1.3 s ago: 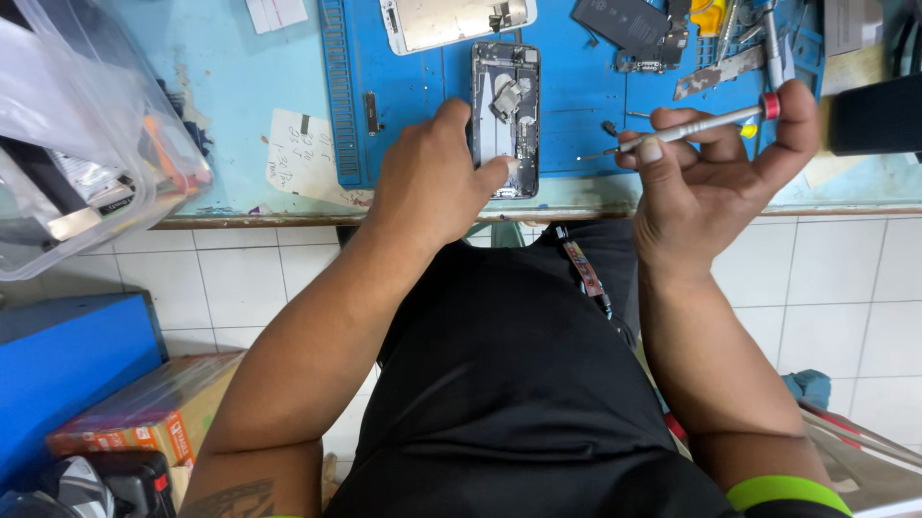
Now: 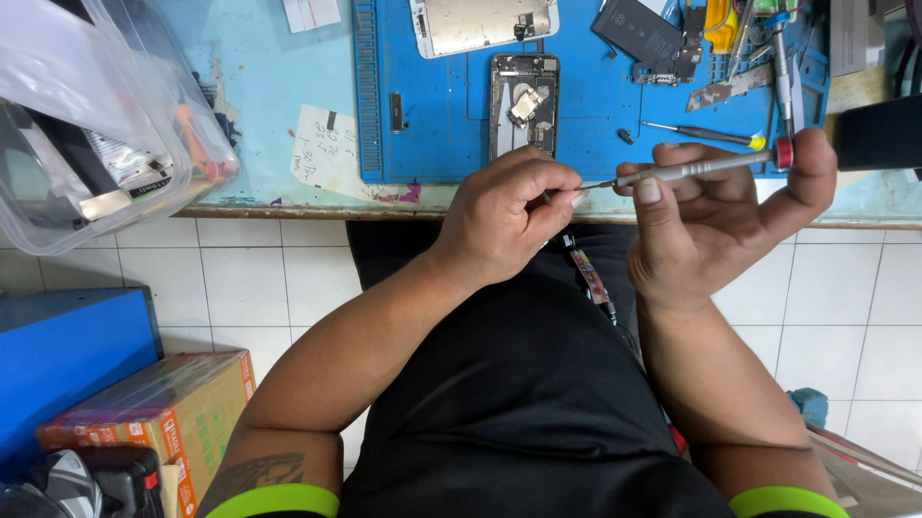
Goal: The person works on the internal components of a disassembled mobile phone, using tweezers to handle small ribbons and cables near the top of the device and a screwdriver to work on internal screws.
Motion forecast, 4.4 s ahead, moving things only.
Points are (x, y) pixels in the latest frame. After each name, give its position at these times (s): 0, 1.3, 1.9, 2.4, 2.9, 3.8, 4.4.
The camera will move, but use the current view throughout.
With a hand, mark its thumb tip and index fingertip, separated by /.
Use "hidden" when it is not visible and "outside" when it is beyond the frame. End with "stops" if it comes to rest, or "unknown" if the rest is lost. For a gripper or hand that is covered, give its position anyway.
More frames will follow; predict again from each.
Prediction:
silver precision screwdriver with red cap: (700, 168) (716, 147) (720, 158) (743, 199) (723, 198) (694, 197) (712, 168)
left hand: (579, 196)/(575, 184) (590, 173)/(587, 159) (592, 183)/(592, 170) (595, 198)/(593, 185) (587, 192)/(583, 181) (585, 187)/(574, 175) (491, 107)/(472, 116)
right hand: (652, 183)/(801, 155) (670, 161)/(824, 131) (667, 168)/(834, 147) (678, 201)/(880, 205) (667, 202)/(845, 204) (643, 191)/(801, 201) (672, 174)/(815, 161)

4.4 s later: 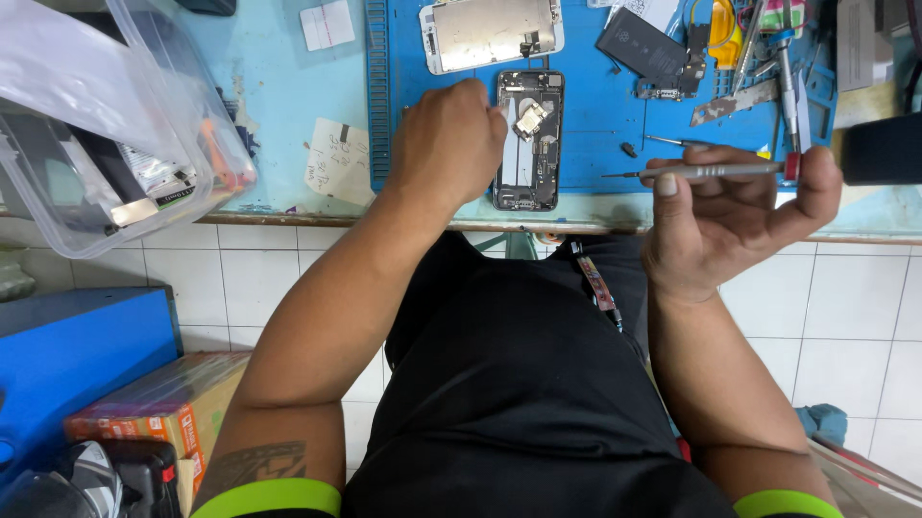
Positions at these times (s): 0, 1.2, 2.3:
silver precision screwdriver with red cap: (709, 171) (647, 145) (600, 123)
opened dark phone chassis: (527, 140) (520, 88) (525, 63)
left hand: (499, 112)/(480, 120) (503, 85)/(481, 32) (517, 116)/(489, 58)
right hand: (670, 178)/(806, 165) (610, 159)/(717, 120) (574, 144)/(649, 97)

